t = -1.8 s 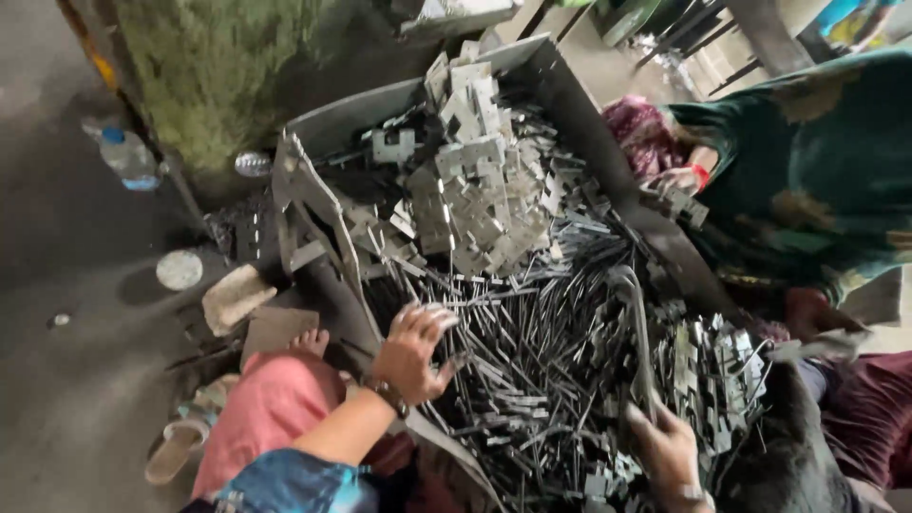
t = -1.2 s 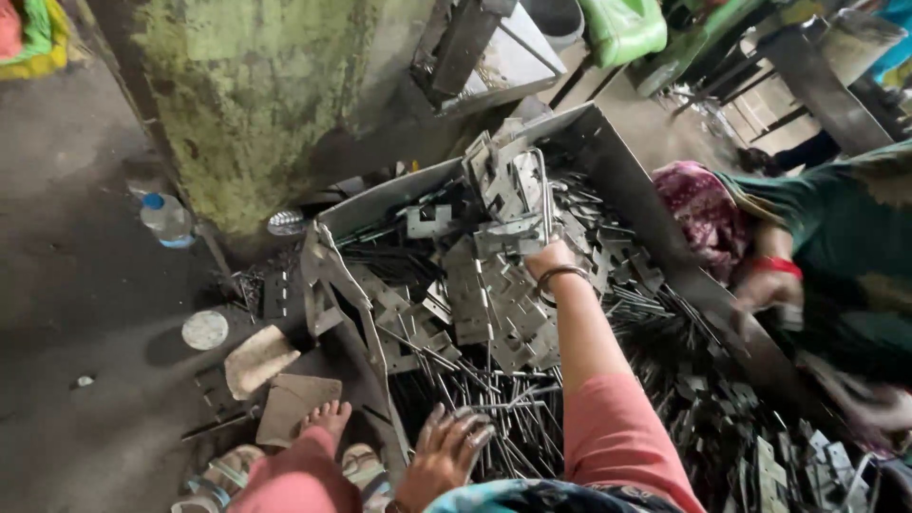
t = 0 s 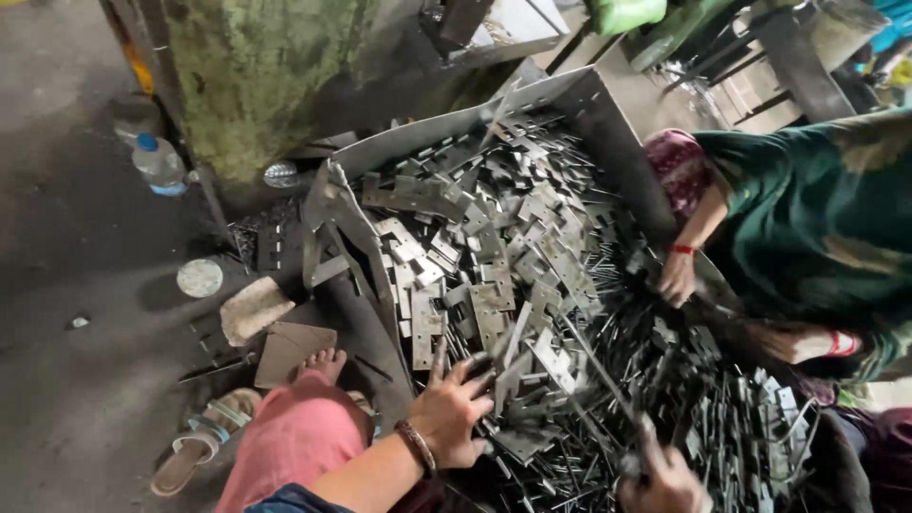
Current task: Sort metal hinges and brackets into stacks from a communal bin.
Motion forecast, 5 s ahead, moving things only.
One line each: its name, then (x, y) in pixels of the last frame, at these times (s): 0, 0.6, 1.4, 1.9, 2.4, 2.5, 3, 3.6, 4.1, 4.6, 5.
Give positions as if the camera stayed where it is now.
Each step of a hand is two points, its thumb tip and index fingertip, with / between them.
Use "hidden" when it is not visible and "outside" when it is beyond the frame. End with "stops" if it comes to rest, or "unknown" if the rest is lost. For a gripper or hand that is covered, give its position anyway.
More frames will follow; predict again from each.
U-shaped wire hook: (587, 373) (448, 200) (551, 381) (613, 349) (534, 279) (513, 291) stops
heap of hinge plates: (506, 299) (505, 281) (524, 309) (527, 309) (553, 286) stops
notched steel hinge leaf: hidden hidden hidden hidden hidden hidden (603, 399) (636, 430) (530, 483) (593, 503) outside
left hand: (485, 450)/(499, 401) (476, 440)/(473, 407) (466, 422)/(516, 384) (467, 403)/(502, 377) (471, 398)/(497, 383) (477, 394)/(499, 387) (564, 416)/(567, 411) (565, 353)/(568, 343) (504, 463)/(514, 464) (582, 470)/(594, 464) (590, 485)/(612, 435)
right hand: (632, 472)/(655, 424) (485, 254)/(490, 238) (614, 473)/(597, 401) (616, 441)/(633, 400) (535, 330)/(552, 305) (528, 330)/(554, 291) outside outside outside outside/(669, 511) outside

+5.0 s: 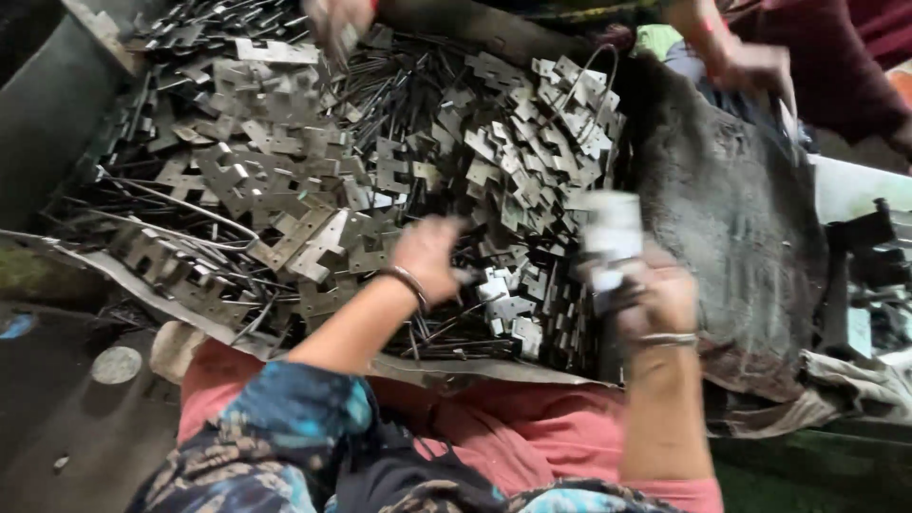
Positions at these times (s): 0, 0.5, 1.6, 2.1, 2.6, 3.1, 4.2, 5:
notched steel hinge leaf: (613, 249) (706, 253) (706, 253) (706, 253) (706, 253) hidden hidden hidden
notched steel hinge leaf: (616, 256) (717, 259) (717, 259) (717, 259) (717, 259) hidden hidden hidden
notched steel hinge leaf: hidden hidden (437, 276) (390, 300) (451, 323) (718, 248) (712, 221) hidden
notched steel hinge leaf: hidden hidden (504, 307) (567, 297) (459, 329) (721, 251) (715, 224) hidden
notched steel hinge leaf: hidden hidden hidden hidden hidden (411, 271) (358, 238) (443, 279)
notched steel hinge leaf: hidden hidden hidden hidden hidden hidden (508, 308) (550, 306)
left hand: (467, 276)/(462, 224) (437, 250)/(455, 235) (433, 284)/(438, 272) (410, 294)/(419, 279) (466, 316)/(465, 302) (365, 301)/(386, 288) (347, 228)/(351, 215) (431, 286)/(437, 277)
right hand: (627, 262)/(617, 235) (539, 302)/(537, 286) (519, 333)/(505, 300) (583, 271)/(578, 267) (476, 333)/(470, 297) (714, 276)/(732, 238) (546, 314)/(549, 294) (556, 345)/(554, 313)

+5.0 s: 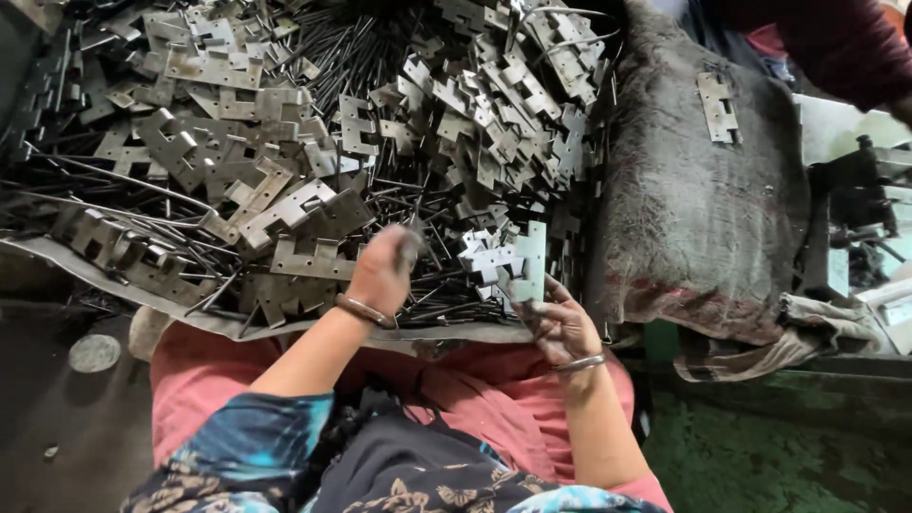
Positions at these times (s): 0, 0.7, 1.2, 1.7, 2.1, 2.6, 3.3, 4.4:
notched steel hinge leaf: (409, 245) (498, 260) (660, 218) (660, 218) (660, 218) hidden hidden hidden
notched steel hinge leaf: (529, 265) (508, 268) (675, 218) (675, 218) (675, 218) hidden hidden hidden
notched steel hinge leaf: hidden hidden hidden (258, 191) (400, 263) (430, 288) (681, 216) (681, 216)
notched steel hinge leaf: hidden hidden hidden (479, 260) (532, 285) (453, 320) (691, 221) (691, 221)
left hand: (404, 253)/(410, 243) (407, 320)/(410, 256) (361, 254)/(361, 250) (335, 210)/(326, 172) (387, 258)/(397, 249) (438, 259)/(443, 269) (344, 217)/(350, 200) (418, 255)/(428, 247)
right hand: (539, 303)/(536, 271) (547, 280)/(536, 257) (611, 235)/(617, 211) (485, 289)/(480, 263) (577, 279)/(580, 258) (467, 329)/(460, 291) (619, 230)/(624, 201) (557, 276)/(544, 254)

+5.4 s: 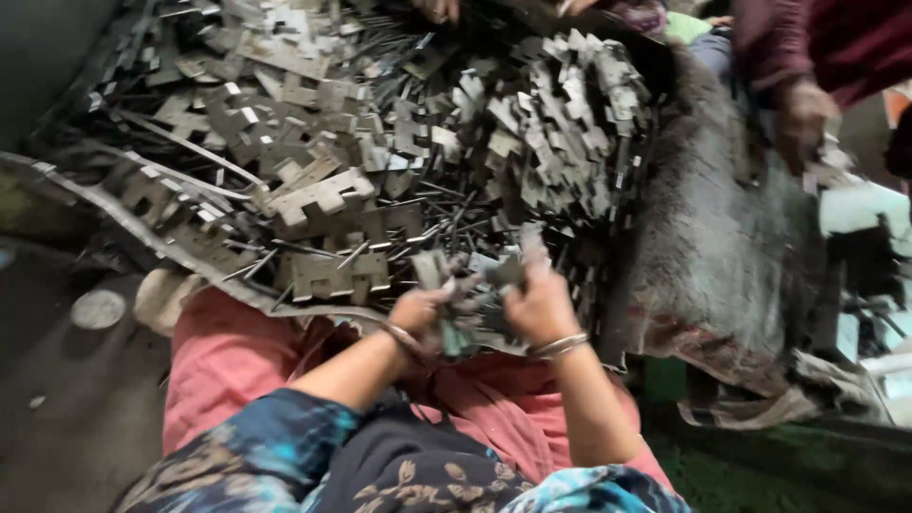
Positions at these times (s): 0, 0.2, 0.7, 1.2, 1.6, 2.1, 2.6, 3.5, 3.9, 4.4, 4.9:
notched steel hinge leaf: (439, 296) (466, 326) (719, 240) (710, 269) (710, 269) (710, 269) (710, 269) (710, 269) (710, 269) hidden hidden
notched steel hinge leaf: (524, 259) (473, 329) (722, 245) (720, 274) (720, 274) (720, 274) (720, 274) (720, 274) (720, 274) hidden hidden
notched steel hinge leaf: hidden hidden hidden (449, 290) (428, 221) (489, 282) (799, 275) (753, 290) stops
notched steel hinge leaf: hidden (502, 283) (502, 283) (493, 272) (578, 267) (495, 287) (804, 281) (765, 296) stops
notched steel hinge leaf: hidden hidden hidden hidden hidden hidden (382, 220) (409, 196) (426, 209) (417, 227) (495, 276)
notched steel hinge leaf: hidden hidden hidden hidden hidden hidden hidden (540, 210) (554, 288) (543, 275) (504, 275)
left hand: (451, 282)/(464, 272) (476, 286)/(487, 282) (384, 234)/(393, 214) (430, 285)/(442, 281) (460, 257)/(465, 248) (477, 269)/(464, 252) (368, 237)/(364, 204) (369, 210)/(369, 178) (431, 218)/(430, 203) (437, 209)/(443, 204) (482, 283)/(460, 244)
right hand: (511, 292)/(519, 242) (482, 327)/(474, 283) (715, 273)/(738, 240) (508, 288)/(492, 262) (578, 265)/(578, 249) (496, 314)/(497, 279) (748, 303)/(783, 283) (528, 242)/(529, 214) (578, 310)/(581, 293) (540, 318)/(548, 282) (508, 320)/(504, 296)

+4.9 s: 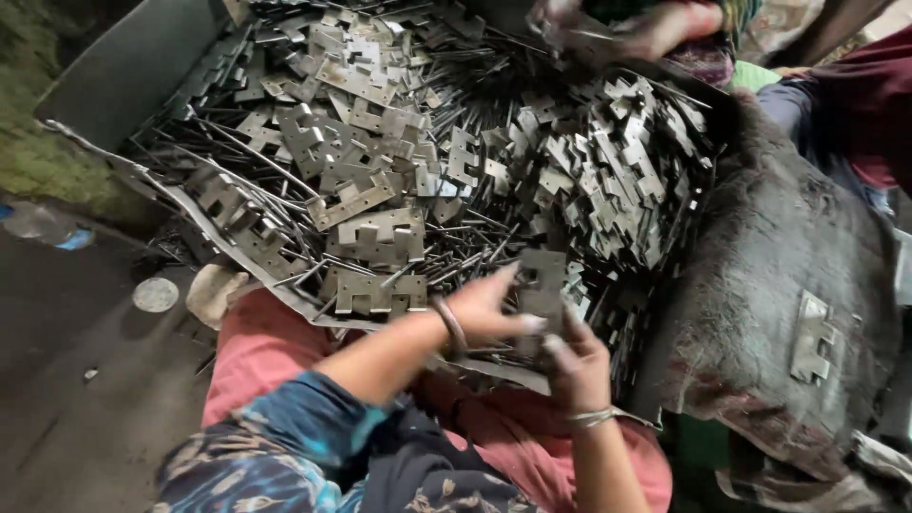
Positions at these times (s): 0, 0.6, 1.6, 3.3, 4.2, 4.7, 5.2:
notched steel hinge leaf: (536, 296) (763, 282) (753, 279) hidden hidden hidden hidden
notched steel hinge leaf: (544, 296) (767, 286) (765, 285) hidden hidden hidden hidden
notched steel hinge leaf: hidden hidden hidden hidden (427, 282) (391, 323) (607, 308)
notched steel hinge leaf: hidden hidden hidden (618, 235) (595, 326) (537, 313) (611, 315)
left hand: (523, 302)/(502, 262) (458, 267)/(444, 240) (477, 254)/(482, 237) (399, 240)/(412, 232) (411, 288)/(406, 280) (402, 338)/(408, 322) (420, 285)/(420, 254)
right hand: (545, 341)/(542, 317) (755, 301)/(780, 274) (628, 321)/(618, 308) (614, 260)/(613, 250) (596, 337)/(596, 312) (544, 349)/(556, 302) (620, 340)/(620, 303)

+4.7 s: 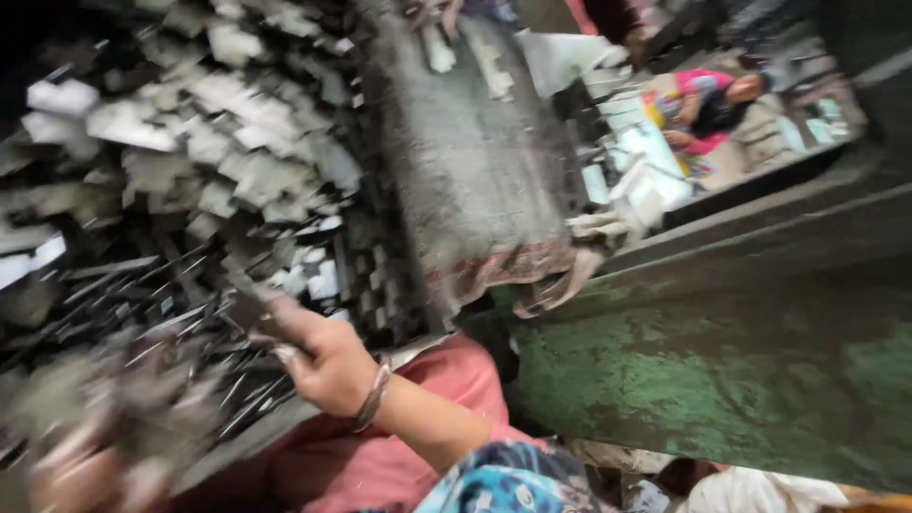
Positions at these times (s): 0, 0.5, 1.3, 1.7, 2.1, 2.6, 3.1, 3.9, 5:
notched steel hinge leaf: (128, 406) (340, 263) (492, 178) (492, 178) (492, 178) (492, 178) hidden hidden hidden
notched steel hinge leaf: (264, 316) (350, 266) (503, 178) (503, 178) (503, 178) (503, 178) hidden hidden hidden
notched steel hinge leaf: hidden hidden outside (169, 309) (52, 361) (201, 354) (373, 236) (482, 173) hidden
notched steel hinge leaf: hidden hidden (276, 154) (305, 159) (381, 286) (253, 393) (381, 242) (495, 174) hidden
notched steel hinge leaf: hidden hidden hidden hidden hidden hidden hidden outside (152, 285)
notched steel hinge leaf: hidden hidden hidden hidden hidden hidden hidden (289, 262) (334, 309)
left hand: (159, 410)/(154, 387) (91, 369)/(58, 329) outside (174, 317)/(172, 286) (125, 330)/(130, 305) (232, 323)/(245, 312) (3, 349)/outside outside (161, 289)/(161, 276)
right hand: (295, 351)/(278, 291) (368, 290)/(351, 248) (280, 186)/(275, 143) (332, 185)/(316, 157) (429, 280)/(431, 260) (276, 400)/(257, 362) (403, 272)/(407, 247) (286, 292)/(301, 269) (341, 296)/(326, 273)

